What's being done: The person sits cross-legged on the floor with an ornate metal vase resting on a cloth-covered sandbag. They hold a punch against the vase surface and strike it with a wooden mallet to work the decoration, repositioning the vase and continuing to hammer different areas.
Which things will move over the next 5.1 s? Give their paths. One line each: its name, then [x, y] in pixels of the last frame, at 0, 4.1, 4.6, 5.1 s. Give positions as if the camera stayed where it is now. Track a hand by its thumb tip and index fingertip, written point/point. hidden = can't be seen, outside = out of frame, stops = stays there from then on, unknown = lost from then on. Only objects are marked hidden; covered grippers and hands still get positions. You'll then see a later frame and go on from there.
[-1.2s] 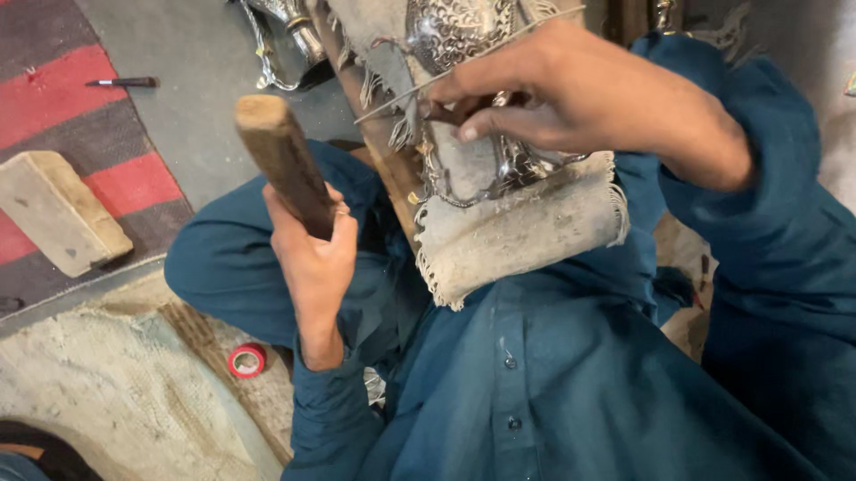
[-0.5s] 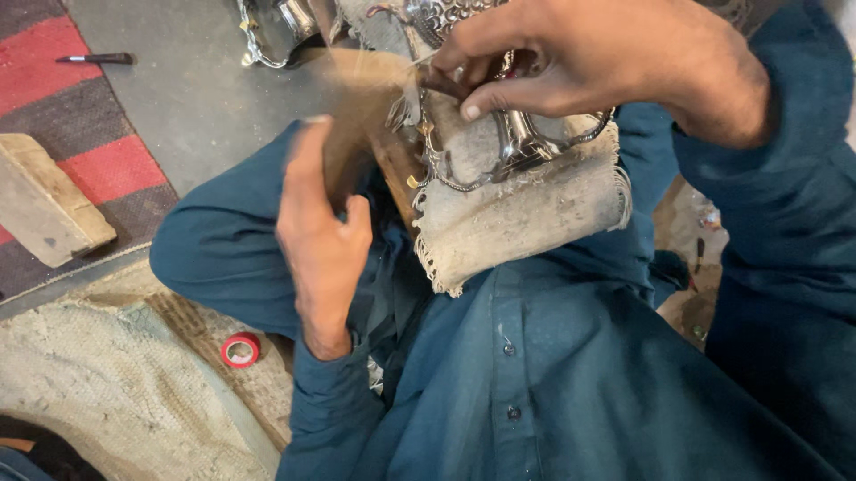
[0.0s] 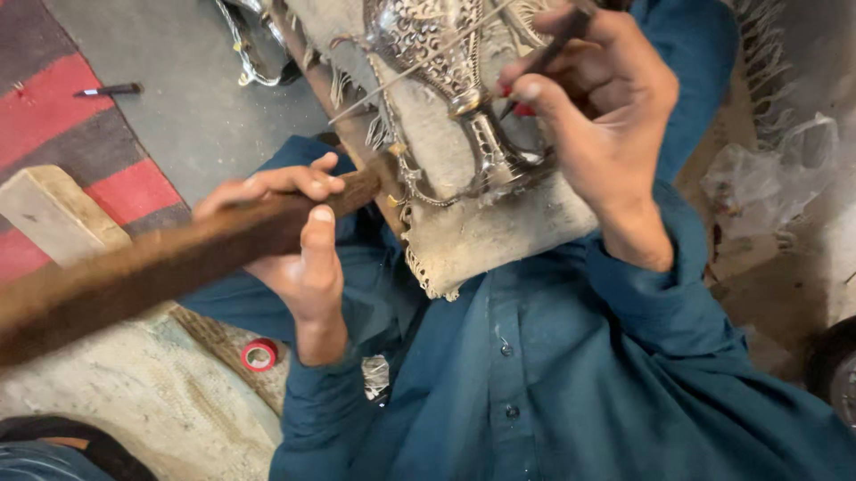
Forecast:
wooden stick mallet: [181, 261] hidden outside outside
dark metal punch: [548, 56] [523, 62] [523, 56] [520, 55]
right hand: [527, 79]/[548, 33] [510, 92]/[524, 40] [499, 87]/[534, 32] [495, 83]/[525, 23]

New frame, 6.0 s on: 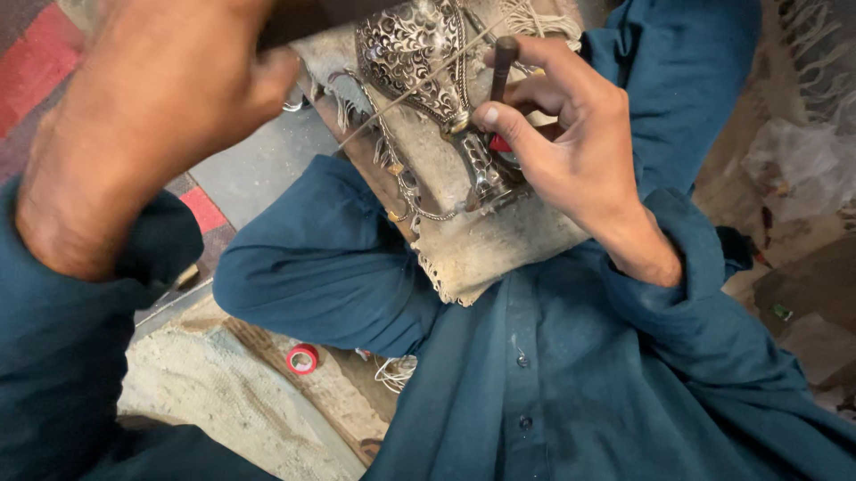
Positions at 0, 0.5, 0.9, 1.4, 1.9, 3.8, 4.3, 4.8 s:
wooden stick mallet: [308, 16] [300, 24] [293, 31] [285, 40] [318, 42] [444, 448] stops
dark metal punch: [499, 80] [496, 85] [495, 87] [496, 89] [496, 92] hidden outside [602, 6]
thin cord loop: [417, 86] [417, 86] [417, 86] [417, 86] [417, 86] hidden [446, 60] hidden
right hand: [486, 112]/[504, 50] [483, 116]/[494, 56] [483, 119]/[495, 66] [482, 120]/[489, 62] [483, 123]/[489, 66] [669, 287]/[650, 250] outside [573, 47]/[575, 46]

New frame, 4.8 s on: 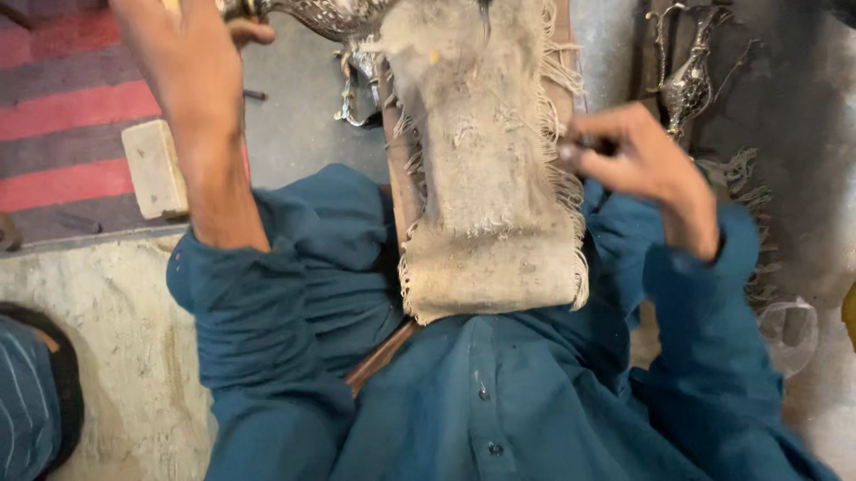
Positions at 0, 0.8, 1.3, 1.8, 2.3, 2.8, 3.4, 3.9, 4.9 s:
wooden stick mallet: [380, 357] [380, 357] [380, 357] [380, 357] [380, 357] [380, 357] [380, 357] [394, 268] outside
dark metal punch: [591, 143] [594, 75] [595, 38] hidden hidden hidden [650, 42] outside outside
ornate two-handled silver vase: hidden [413, 103] [478, 90] [473, 98] [470, 103] [466, 90] [470, 76] stops
right hand: [566, 159]/[568, 162] [576, 6]/outside [572, 49]/[576, 28] [522, 118]/[529, 91] [527, 109]/[533, 76] [526, 88]/[531, 62] [633, 59]/[630, 50] outside outside

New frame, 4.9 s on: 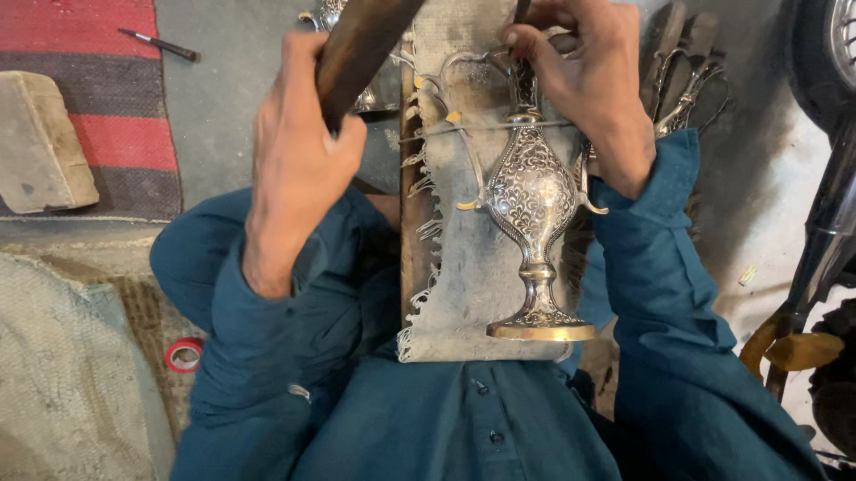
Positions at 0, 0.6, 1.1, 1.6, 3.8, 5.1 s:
wooden stick mallet: [361, 47] [377, 39] outside outside outside outside
dark metal punch: [518, 19] [518, 14] [517, 4] outside [555, 3] [554, 2]
left hand: [344, 110]/[320, 48] [365, 61]/outside [357, 37]/outside [345, 28]/outside outside outside
right hand: [519, 33]/[530, 13] [517, 30]/[525, 5] [514, 25]/outside [513, 25]/outside [541, 20]/outside [536, 24]/outside

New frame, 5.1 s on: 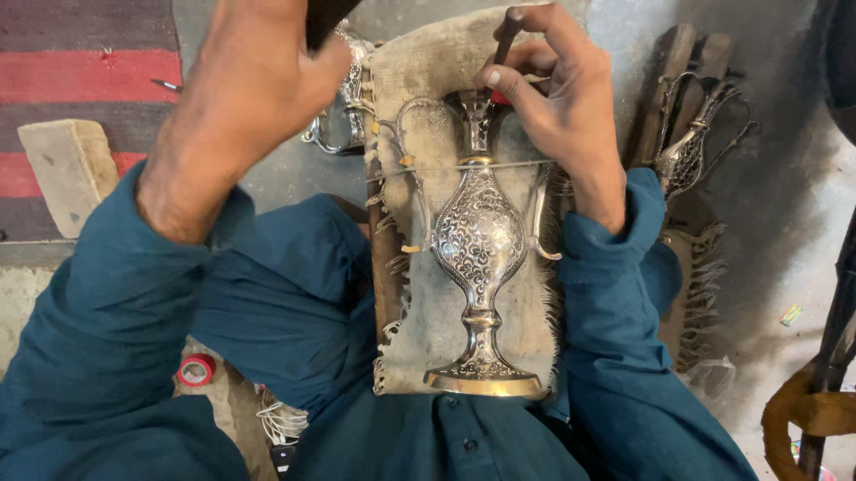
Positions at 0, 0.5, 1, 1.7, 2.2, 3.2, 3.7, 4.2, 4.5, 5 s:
wooden stick mallet: [328, 19] [332, 22] [393, 23] [400, 10] [378, 14] [423, 57] [402, 55] [436, 42] [416, 53] [423, 43]
dark metal punch: [502, 48] [513, 45] [511, 55] [510, 55] [510, 54] [513, 72] [515, 73] [517, 75] [512, 84] [512, 71]
left hand: [322, 43]/outside [305, 68]/outside [328, 87]/[335, 1] [317, 49]/outside [312, 47]/outside [334, 83]/[382, 9] [325, 78]/[381, 16] [328, 76]/[386, 9] [335, 78]/[395, 1] [342, 101]/[361, 11]
right hand: [487, 69]/[507, 26] [503, 68]/[520, 25] [500, 79]/[523, 36] [500, 77]/[520, 33] [499, 80]/[523, 38] [509, 84]/[521, 44] [513, 84]/[521, 47] [511, 88]/[519, 61] [511, 91]/[518, 67] [508, 88]/[525, 49]

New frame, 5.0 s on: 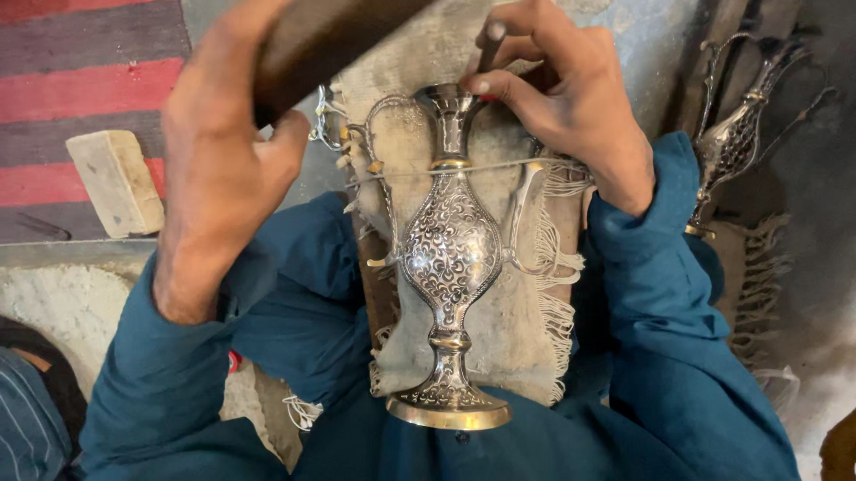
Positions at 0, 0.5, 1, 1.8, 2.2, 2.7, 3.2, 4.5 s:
wooden stick mallet: [321, 47] [323, 49] [296, 187] [356, 335] [356, 335] [356, 335] hidden hidden
dark metal punch: [486, 57] [484, 61] [676, 29] hidden hidden hidden hidden [575, 138]
ornate two-handled silver vase: [451, 243] [451, 243] [451, 243] [447, 247] [438, 284] [437, 376] [466, 377] [471, 300]
frayed beige cloth: [506, 294] [506, 294] [506, 294] [506, 294] [487, 347] [473, 376] [470, 350] [470, 350]
thin cord loop: [457, 170] [457, 170] [457, 170] [457, 170] [457, 170] [457, 170] [457, 170] [492, 214]
left hand: [286, 110]/[269, 14] [263, 92]/outside [284, 248]/[275, 192] [379, 299]/[373, 254] [428, 410]/[450, 419] [451, 440]/[461, 459] [424, 374]/[430, 358] [429, 238]/[436, 221]
right hand: [486, 76]/[494, 30] [487, 77]/[489, 34] [640, 53]/outside [415, 389]/[481, 336] [417, 362]/[480, 326] [438, 432]/[499, 410] [600, 410]/[601, 403] [561, 163]/[569, 132]

